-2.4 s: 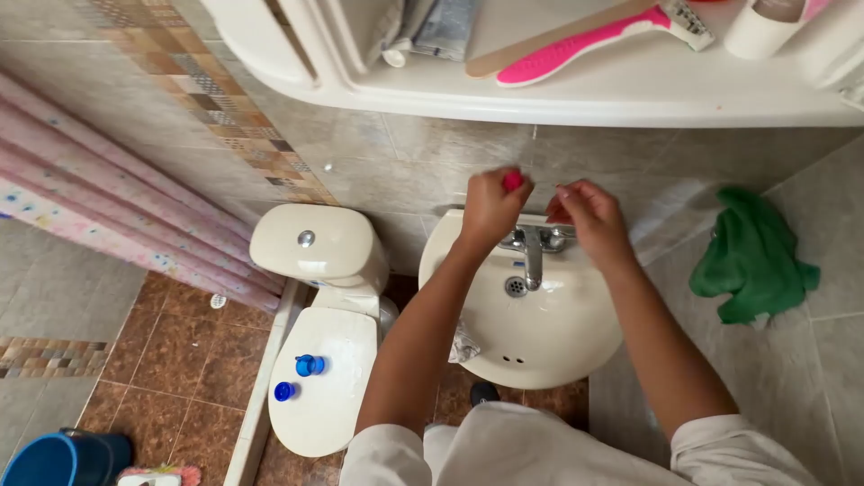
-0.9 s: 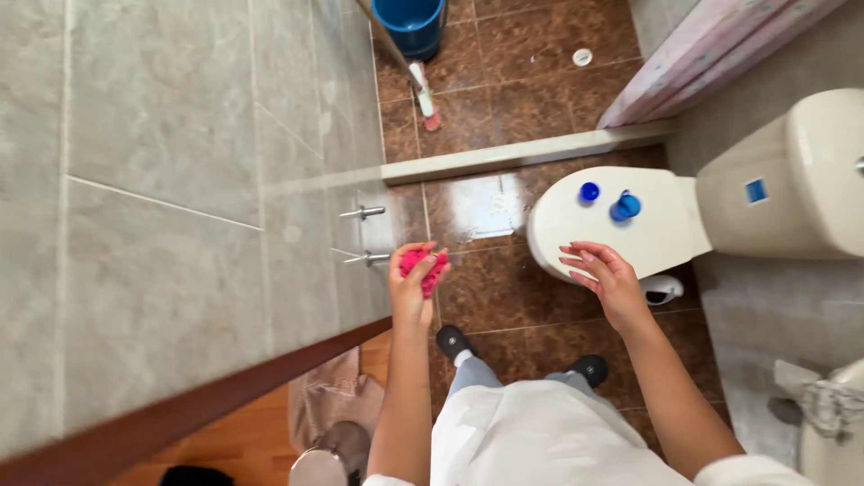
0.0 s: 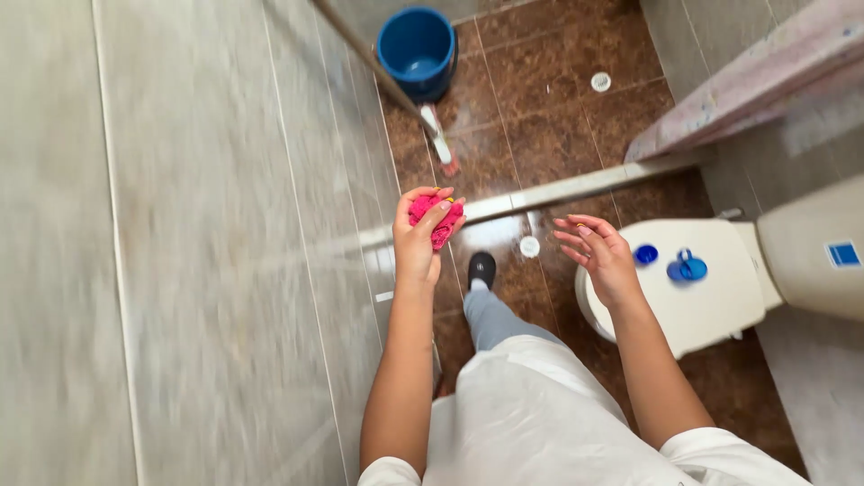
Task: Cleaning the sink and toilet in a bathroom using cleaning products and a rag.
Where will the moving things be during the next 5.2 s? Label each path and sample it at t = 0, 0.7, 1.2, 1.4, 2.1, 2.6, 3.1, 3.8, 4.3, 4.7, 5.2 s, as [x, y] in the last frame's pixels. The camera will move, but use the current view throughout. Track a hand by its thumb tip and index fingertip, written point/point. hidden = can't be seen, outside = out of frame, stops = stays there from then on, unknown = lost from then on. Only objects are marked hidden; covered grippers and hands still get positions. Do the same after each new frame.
pink bath glove: [435, 220] outside outside outside outside outside outside outside outside outside outside
left hand: [445, 202]/[433, 189] outside outside outside outside outside outside outside outside outside outside
right hand: [585, 226]/[573, 217] [619, 34]/[609, 32] outside outside outside outside outside outside outside outside outside

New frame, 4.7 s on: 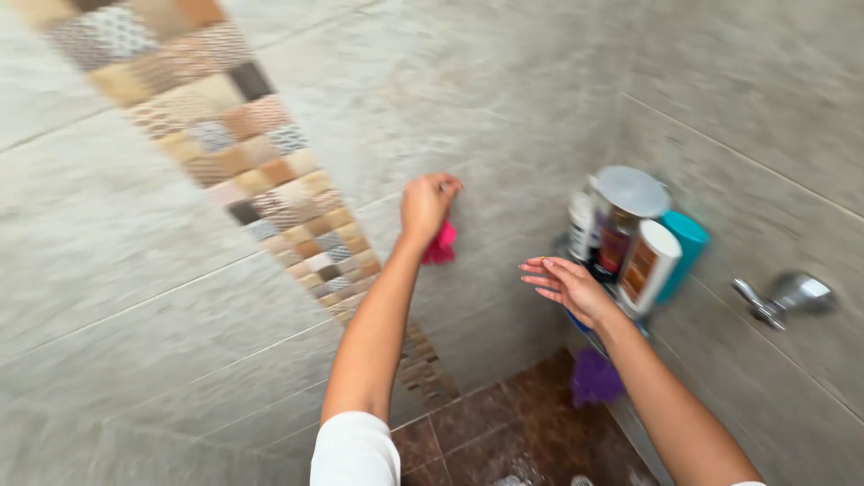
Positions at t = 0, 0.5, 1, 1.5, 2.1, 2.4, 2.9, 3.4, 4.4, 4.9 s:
pink bath glove: [440, 244] [338, 255] [321, 338] [501, 401] [621, 399] [606, 375] [610, 356] [580, 342] [578, 340] [584, 336]
left hand: [458, 185]/[457, 185] [345, 178]/[328, 173] [309, 273]/[277, 278] [494, 396]/[484, 366] [600, 388]/[602, 380] [590, 361]/[595, 350] [592, 364]/[600, 342] [595, 370]/[603, 358] [591, 361]/[587, 363] [590, 366]/[598, 347]
right hand: [549, 262]/[530, 263] [480, 283]/[467, 287] [496, 303]/[485, 308] [548, 399]/[544, 379] [630, 415]/[631, 407] [606, 393]/[609, 387] [604, 388]/[606, 361] [597, 373]/[602, 353] [589, 361]/[596, 353] [594, 374]/[602, 352]

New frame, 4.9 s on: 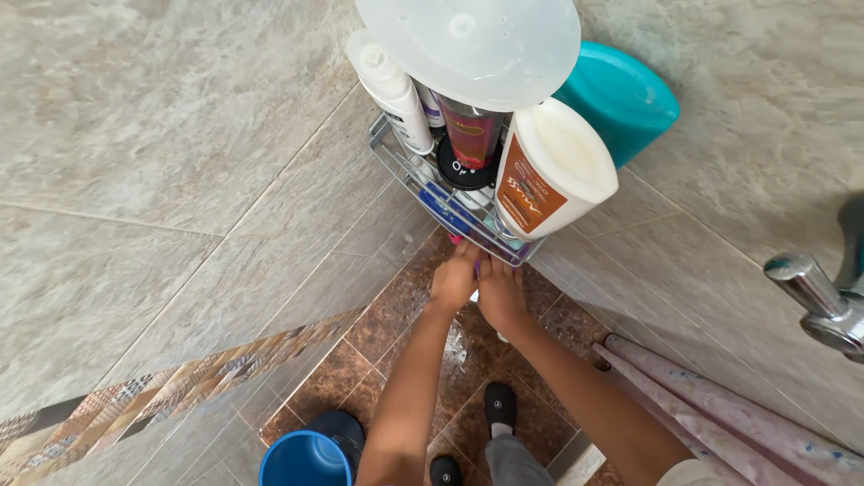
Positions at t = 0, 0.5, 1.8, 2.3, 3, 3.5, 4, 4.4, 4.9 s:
pink bath glove: [458, 240] [510, 260] [481, 262] stops
left hand: [474, 275]/[478, 245] [448, 366]/[444, 346] outside outside outside outside outside outside outside
right hand: [482, 277]/[484, 248] [456, 258]/[451, 221] outside outside outside outside outside outside outside

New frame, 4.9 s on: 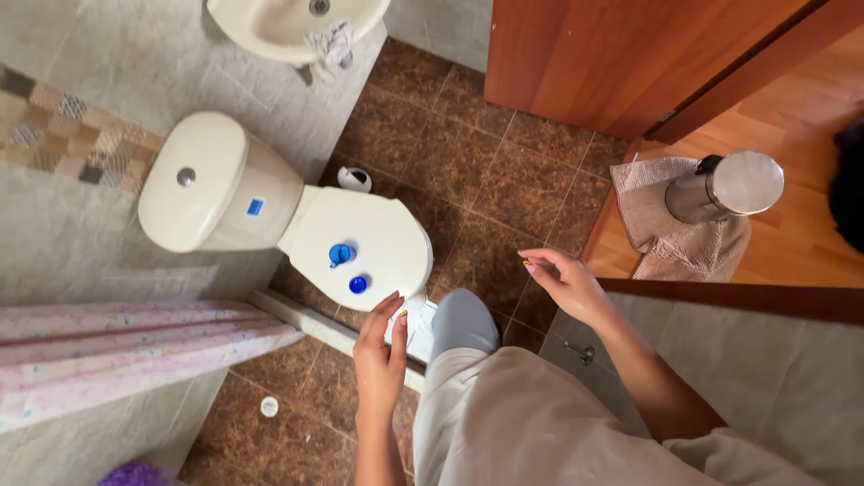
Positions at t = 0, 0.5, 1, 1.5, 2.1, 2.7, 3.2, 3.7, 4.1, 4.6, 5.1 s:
left hand: [401, 315]/[400, 299] [410, 188]/[412, 180] [425, 89]/[424, 82] [422, 164]/[418, 164] [416, 262]/[411, 259] [342, 206]/[338, 206] [282, 167]/[282, 170] [269, 175]/[270, 178] [270, 183]/[270, 186] [279, 185]/[279, 188] [284, 186]/[283, 188]
right hand: [529, 268]/[522, 253] [525, 172]/[518, 163] [521, 90]/[512, 93] [481, 77]/[471, 85] [446, 142]/[436, 147] [333, 135]/[319, 135] [253, 178]/[213, 172] [257, 185]/[211, 187] stops

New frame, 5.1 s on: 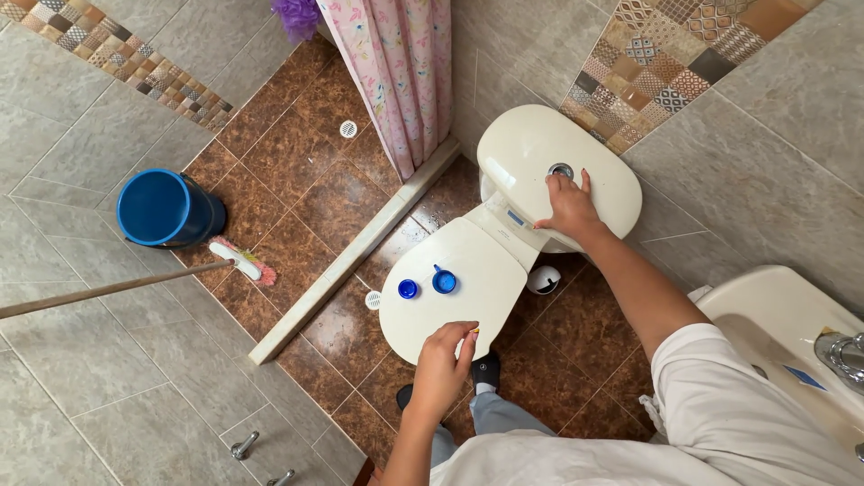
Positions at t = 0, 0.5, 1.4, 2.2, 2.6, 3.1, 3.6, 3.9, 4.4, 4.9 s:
left hand: [474, 336]/[476, 326] [473, 338]/[475, 329] [474, 340]/[475, 331] [475, 341]/[478, 333] [478, 344]/[481, 335] [479, 347]/[482, 338] [471, 359]/[473, 348] [444, 379]/[443, 370] [422, 344]/[404, 322] [418, 299]/[411, 276]
right hand: [534, 228]/[550, 180] [535, 227]/[550, 180] [534, 227]/[551, 179] [534, 227]/[551, 180] [535, 226]/[552, 186] [533, 224]/[549, 187] [503, 304]/[511, 282] [508, 352]/[512, 338] [475, 330]/[479, 307] [441, 292]/[446, 263]

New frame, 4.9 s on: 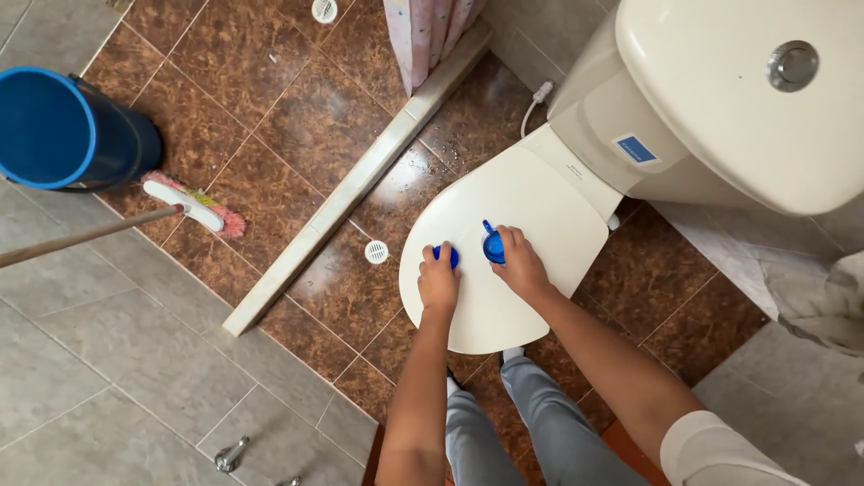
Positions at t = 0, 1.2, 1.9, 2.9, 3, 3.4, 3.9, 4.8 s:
small dark blue cap: [445, 257] outside outside outside stops
blue bottle with loop handle: [495, 247] outside outside outside outside outside outside outside
left hand: [456, 273]/[445, 241] outside outside outside outside [854, 414]/[848, 394] outside outside
right hand: [492, 266]/[500, 224] outside outside outside outside outside outside outside

